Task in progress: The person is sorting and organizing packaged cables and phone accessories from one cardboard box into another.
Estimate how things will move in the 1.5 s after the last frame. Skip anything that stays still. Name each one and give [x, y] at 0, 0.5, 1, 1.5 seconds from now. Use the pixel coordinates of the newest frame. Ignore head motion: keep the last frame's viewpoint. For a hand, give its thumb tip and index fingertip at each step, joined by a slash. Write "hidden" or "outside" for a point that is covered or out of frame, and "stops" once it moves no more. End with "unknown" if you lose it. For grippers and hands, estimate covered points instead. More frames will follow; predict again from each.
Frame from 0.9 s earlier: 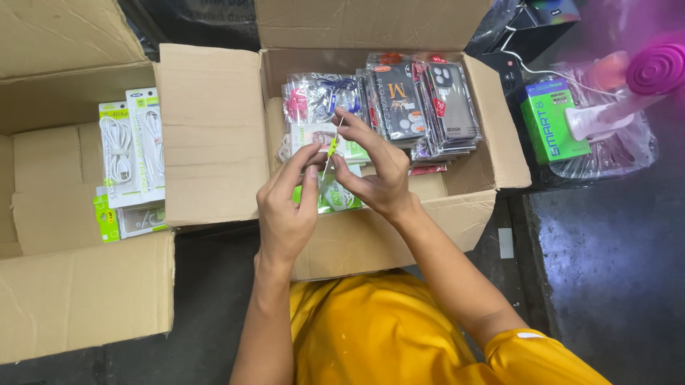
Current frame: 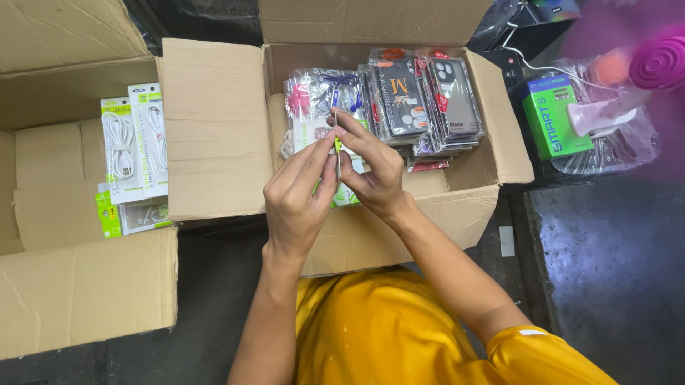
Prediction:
white cable in green and white packet: [337, 152] [336, 150] [336, 159] [318, 165]
left hand: [333, 158]/[333, 131] [332, 156]/[328, 129] [330, 151]/[326, 125] [310, 149]/[306, 126]
right hand: [339, 151]/[337, 129] [341, 149]/[332, 126] [342, 151]/[337, 122] [307, 204]/[324, 133]

